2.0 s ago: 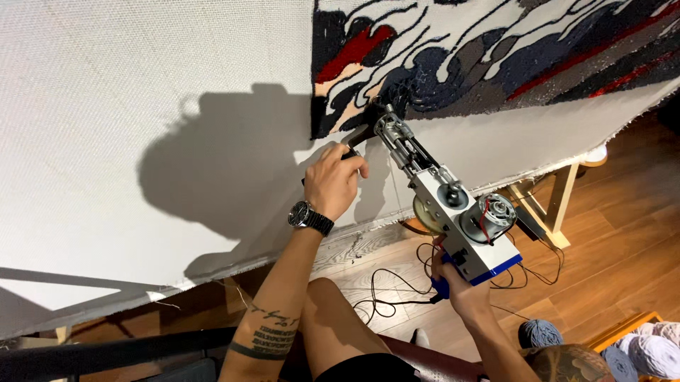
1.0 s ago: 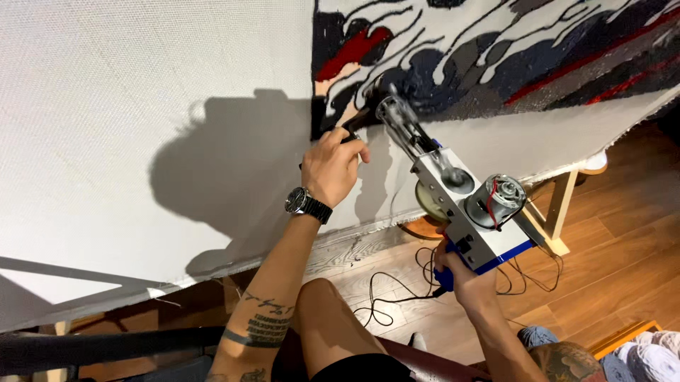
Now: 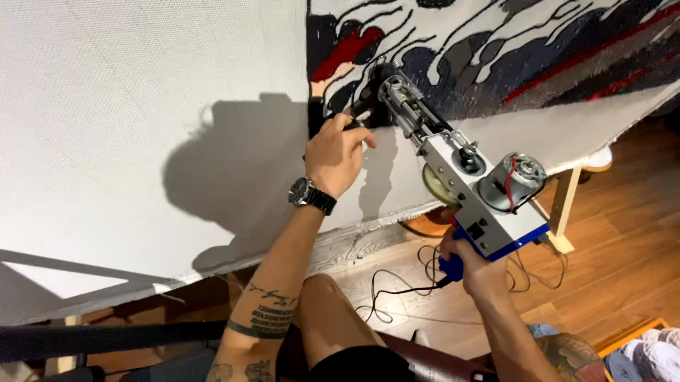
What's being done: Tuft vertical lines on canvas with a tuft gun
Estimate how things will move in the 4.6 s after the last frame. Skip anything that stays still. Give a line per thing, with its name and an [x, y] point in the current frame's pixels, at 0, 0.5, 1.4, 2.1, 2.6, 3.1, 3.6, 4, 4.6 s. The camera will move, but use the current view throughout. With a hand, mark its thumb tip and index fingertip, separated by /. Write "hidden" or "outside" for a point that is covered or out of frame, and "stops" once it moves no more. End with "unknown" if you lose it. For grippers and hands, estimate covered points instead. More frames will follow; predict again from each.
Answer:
silver and blue tufting gun: [471, 178] [506, 213] [549, 236] [548, 235] [543, 234] [527, 231] [506, 222] [507, 226] [520, 236]
dark yarn strand: hidden hidden [402, 97] hidden hidden hidden hidden hidden [443, 213]
left hand: [356, 138]/[370, 152] [364, 118]/[358, 90] [386, 98]/[387, 75] [376, 134]/[366, 115] [370, 125]/[370, 124] [380, 159]/[383, 144] [423, 194]/[417, 183] [428, 203]/[414, 203] [442, 213]/[443, 218]
right hand: [438, 237]/[443, 260] [489, 276]/[495, 270] [538, 307]/[525, 277] [537, 303]/[531, 278] [535, 301]/[523, 273] [524, 296]/[508, 269] [513, 292]/[494, 265] [517, 296]/[495, 267] [522, 312]/[521, 318]

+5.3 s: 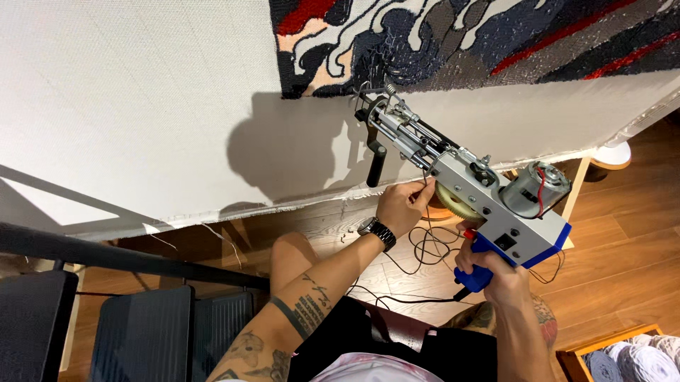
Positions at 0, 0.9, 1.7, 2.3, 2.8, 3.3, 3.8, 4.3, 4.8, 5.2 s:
silver and blue tufting gun: [476, 188] [471, 186] [458, 172] [447, 162] [409, 159] [428, 138] [412, 152] [413, 145] [418, 137] [423, 134]
dark yarn strand: [425, 183] [415, 180] [414, 175] [408, 170] hidden hidden hidden hidden hidden hidden
left hand: [435, 186]/[430, 197] [433, 193]/[418, 183] [377, 148]/[375, 166] [373, 142]/[369, 160] [348, 128]/[344, 146] [346, 115]/[332, 134] [337, 107]/[318, 127] [337, 103]/[317, 120] [336, 92]/[315, 111] [336, 87]/[316, 106]
right hand: [472, 261]/[458, 231] [465, 255]/[458, 265] [446, 235]/[445, 244] [434, 221]/[436, 230] [414, 216]/[419, 213] [411, 194]/[403, 177] [393, 206]/[395, 218] [396, 200]/[396, 208] [401, 192]/[400, 204] [405, 191]/[406, 209]

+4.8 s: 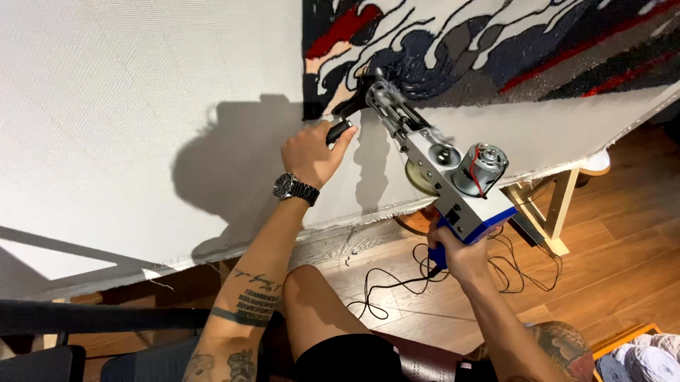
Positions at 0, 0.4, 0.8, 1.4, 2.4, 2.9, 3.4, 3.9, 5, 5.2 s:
silver and blue tufting gun: [442, 172] [448, 169] [450, 157] [469, 172] [530, 200] [532, 210] [511, 210] [509, 216] [487, 206] [477, 203]
dark yarn strand: hidden hidden hidden hidden [401, 69] [462, 196] [448, 203] [442, 196] [423, 203] [417, 201]
left hand: [353, 129]/[329, 147] [354, 123]/[331, 142] [355, 117]/[330, 134] [370, 135]/[354, 149] [396, 71]/[395, 57] [371, 124]/[369, 101] [436, 203]/[426, 184] [448, 197]/[446, 223] [402, 193]/[382, 178] [383, 188]/[382, 184]
right hand: [428, 228]/[430, 241] [434, 228]/[438, 247] [440, 225]/[434, 210] [456, 236]/[447, 218] [518, 270]/[517, 243] [524, 280]/[528, 264] [513, 282]/[495, 248] [512, 287]/[497, 259] [487, 271]/[475, 252] [478, 270]/[472, 281]

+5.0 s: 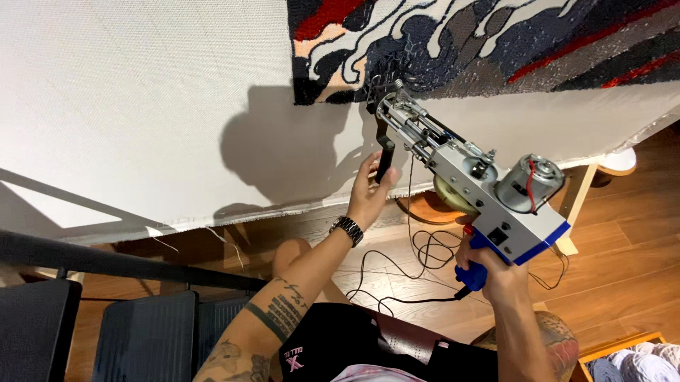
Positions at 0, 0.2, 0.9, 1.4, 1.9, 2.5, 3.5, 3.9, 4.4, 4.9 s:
silver and blue tufting gun: [476, 186] [466, 182] [456, 173] [422, 158] [425, 154] [425, 153] [435, 141] [443, 132] [458, 140] [496, 168]
dark yarn strand: [410, 178] [403, 176] [401, 170] hidden hidden hidden hidden hidden hidden [381, 42]
left hand: [394, 169]/[378, 154] [377, 163]/[378, 160] [373, 156]/[376, 151] [355, 131]/[354, 142] [351, 129]/[340, 136] [348, 125]/[337, 133] [351, 114]/[338, 119] [352, 109]/[337, 117] [362, 110]/[353, 121] [373, 55]/[373, 41]
right hand: [465, 248]/[457, 229] [455, 246]/[449, 257] [447, 231]/[447, 239] [428, 223]/[430, 223] [415, 217]/[407, 197] [411, 212]/[407, 213] [426, 207]/[420, 189] [431, 204]/[423, 181] [441, 206]/[435, 203] [483, 239]/[484, 219]

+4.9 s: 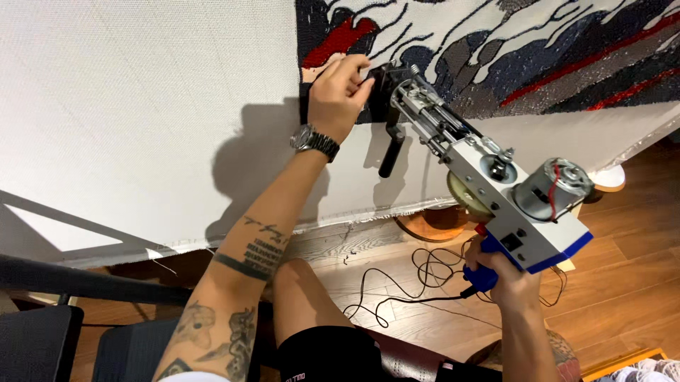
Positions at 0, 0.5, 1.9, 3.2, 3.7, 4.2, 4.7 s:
silver and blue tufting gun: [491, 186] [513, 191] [528, 208] [526, 212] [513, 213] stops
dark yarn strand: [377, 69] [403, 61] [453, 187] [450, 193] [447, 189] [453, 200] [430, 196]
left hand: [370, 80]/[370, 68] [384, 56]/[388, 57] [364, 141]/[372, 102] [375, 93]/[375, 98] [438, 199]/[435, 203] [455, 213]/[462, 208] [374, 222]/[376, 205]
right hand: [482, 255]/[481, 236] [499, 260]/[495, 224] [516, 276]/[507, 240] [518, 283]/[502, 251] [511, 285]/[502, 252] [511, 282]/[505, 240] [520, 289]/[497, 253]

